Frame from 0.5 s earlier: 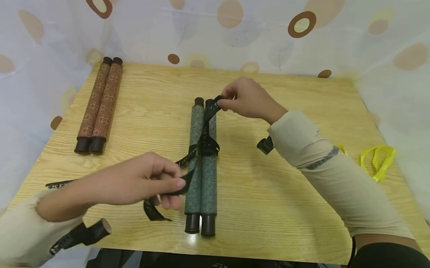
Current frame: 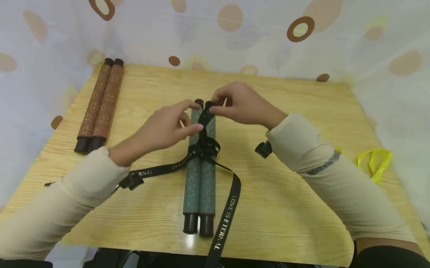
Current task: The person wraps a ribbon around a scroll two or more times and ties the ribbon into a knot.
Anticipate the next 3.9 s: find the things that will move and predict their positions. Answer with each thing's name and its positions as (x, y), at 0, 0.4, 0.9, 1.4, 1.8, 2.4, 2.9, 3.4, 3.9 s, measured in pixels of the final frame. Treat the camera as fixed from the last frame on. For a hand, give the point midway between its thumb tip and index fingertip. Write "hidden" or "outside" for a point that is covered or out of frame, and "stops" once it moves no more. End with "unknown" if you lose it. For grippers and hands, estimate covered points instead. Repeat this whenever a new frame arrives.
black ribbon with lettering: (204, 149) (202, 148) (201, 148) (201, 150) (197, 152) (195, 153) (200, 148) (202, 145) (200, 154)
right hand: (216, 113) (210, 115) (218, 139) (216, 144) (207, 157) (207, 162) (222, 146) (244, 140) (258, 160)

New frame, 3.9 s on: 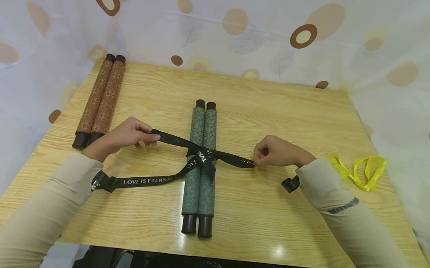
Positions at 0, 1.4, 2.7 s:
green patterned scroll: (202, 164) (202, 164) (229, 148)
black ribbon with lettering: (202, 154) (202, 150) (229, 133)
left hand: (164, 140) (183, 160) (222, 158)
right hand: (259, 162) (238, 168) (243, 156)

